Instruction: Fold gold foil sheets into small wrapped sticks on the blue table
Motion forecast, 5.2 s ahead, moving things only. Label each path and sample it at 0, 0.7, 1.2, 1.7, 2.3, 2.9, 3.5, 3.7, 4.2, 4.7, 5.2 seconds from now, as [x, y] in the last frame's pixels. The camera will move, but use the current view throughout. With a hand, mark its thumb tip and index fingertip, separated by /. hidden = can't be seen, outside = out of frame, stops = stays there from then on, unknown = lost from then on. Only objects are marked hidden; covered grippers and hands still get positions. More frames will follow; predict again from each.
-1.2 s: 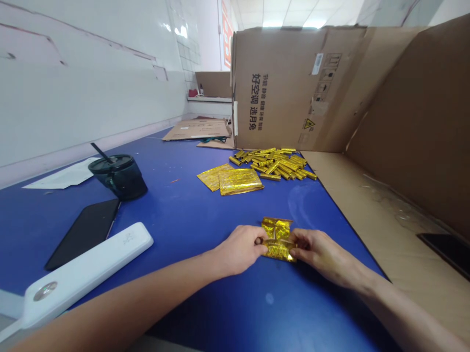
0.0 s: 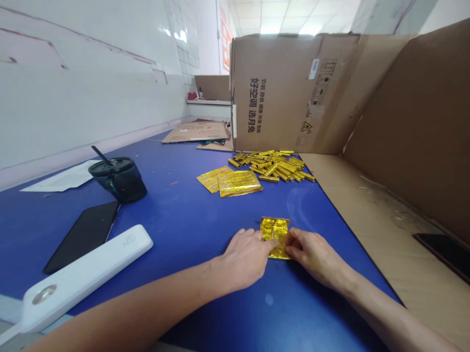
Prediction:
gold foil sheet: [275, 238] [275, 237] [274, 236] [275, 236] [273, 227] [272, 230] [274, 238] [272, 240] [265, 244] [264, 243] [262, 239]
left hand: [265, 251]/[278, 246] [271, 251]/[274, 246] [254, 251]/[273, 238] [272, 266]/[277, 254] [270, 279]/[271, 248] [253, 276]/[265, 243] [263, 259]/[261, 246] [262, 259]/[266, 243] [258, 257]/[266, 244] [261, 257]/[265, 245] [259, 261]/[278, 243]
right hand: [292, 247]/[288, 249] [290, 246]/[285, 250] [295, 253]/[284, 252] [295, 252]/[285, 252] [281, 272]/[266, 252] [261, 310]/[263, 259] [295, 234]/[286, 234] [291, 233]/[277, 220] [277, 247]/[264, 230] [275, 249]/[263, 234] [274, 249]/[265, 228]

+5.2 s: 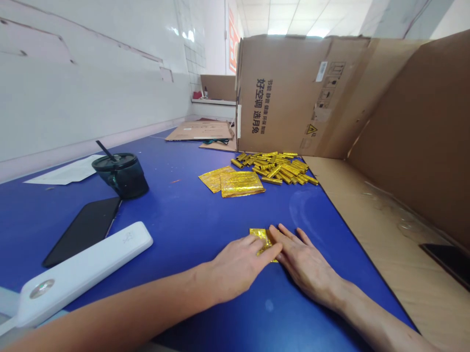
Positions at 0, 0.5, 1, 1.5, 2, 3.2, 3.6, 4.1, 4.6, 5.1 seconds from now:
left hand: [259, 265]/[280, 248] [277, 294]/[274, 257] [277, 321]/[286, 251] [281, 337]/[276, 253] unknown
right hand: [276, 253]/[266, 232] [277, 267]/[269, 233] [258, 268]/[249, 233] [260, 261]/[252, 229] [283, 242]/[270, 226] [246, 257]/[238, 232] [251, 240]/[250, 217] unknown

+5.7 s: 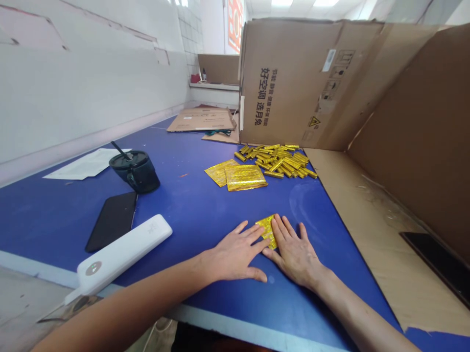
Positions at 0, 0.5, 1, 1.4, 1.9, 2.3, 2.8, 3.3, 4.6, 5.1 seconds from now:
gold foil sheet: [269, 232] [269, 232] [271, 233] [272, 234] [273, 231] [271, 234] [272, 233] [271, 232] [272, 242] [270, 238]
right hand: [266, 248]/[271, 221] [274, 256]/[272, 226] [277, 254]/[277, 225] [274, 263]/[280, 231] [277, 278]/[271, 240] [280, 269]/[276, 232] [281, 265]/[277, 231] unknown

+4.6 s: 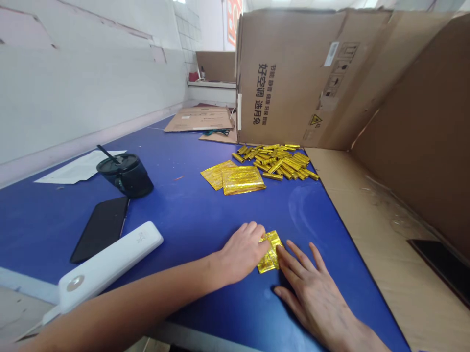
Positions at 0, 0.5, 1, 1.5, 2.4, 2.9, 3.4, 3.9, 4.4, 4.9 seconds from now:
left hand: [265, 249]/[264, 250] [274, 292]/[273, 261] [274, 296]/[271, 265] [270, 283]/[267, 267] [268, 261]/[269, 265] [267, 262]/[266, 265] [266, 259]/[265, 260] [265, 253]/[267, 251] [262, 252]/[263, 248] [266, 281]/[267, 266]
right hand: [278, 286]/[273, 258] [272, 290]/[266, 260] [281, 260]/[267, 246] [289, 268]/[279, 271] [283, 267]/[275, 269] [281, 261]/[276, 266] [284, 259]/[278, 264] [283, 259]/[281, 265] [287, 271]/[282, 267] [287, 281]/[280, 264]

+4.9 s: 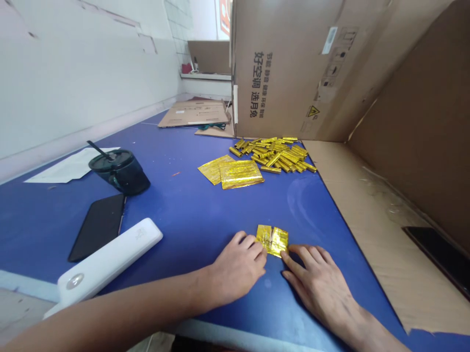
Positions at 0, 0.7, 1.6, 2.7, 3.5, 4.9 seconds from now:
gold foil sheet: [272, 241] [272, 239] [273, 239] [275, 237] [273, 238] [284, 236]
left hand: [266, 271]/[267, 257] [277, 289]/[273, 252] [267, 253]/[267, 251] [267, 248]/[275, 247] [268, 233]/[271, 235] [280, 232]/[278, 233]
right hand: [286, 270]/[279, 255] [284, 295]/[273, 263] [283, 255]/[275, 257] [285, 250]/[273, 249] [285, 236]/[283, 241] [294, 225]/[292, 232]

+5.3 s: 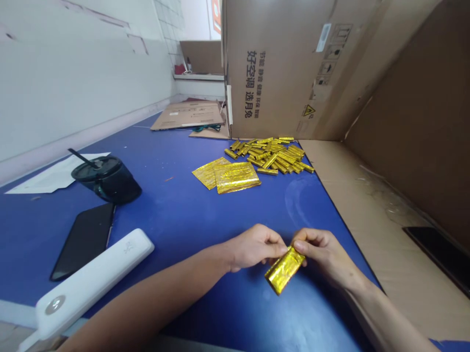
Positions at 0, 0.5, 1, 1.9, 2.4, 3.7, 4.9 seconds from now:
gold foil sheet: [285, 269] [286, 272] [287, 268] [273, 235] [271, 235] [266, 233] [271, 234]
left hand: [291, 251]/[286, 261] [288, 257]/[283, 260] [293, 259]/[287, 258] [271, 226]/[273, 230] [267, 228]/[269, 230] [283, 295]/[273, 240] [268, 228]/[267, 232]
right hand: [292, 243]/[295, 253] [291, 244]/[295, 255] [290, 240]/[295, 250] [283, 229]/[284, 238] stops

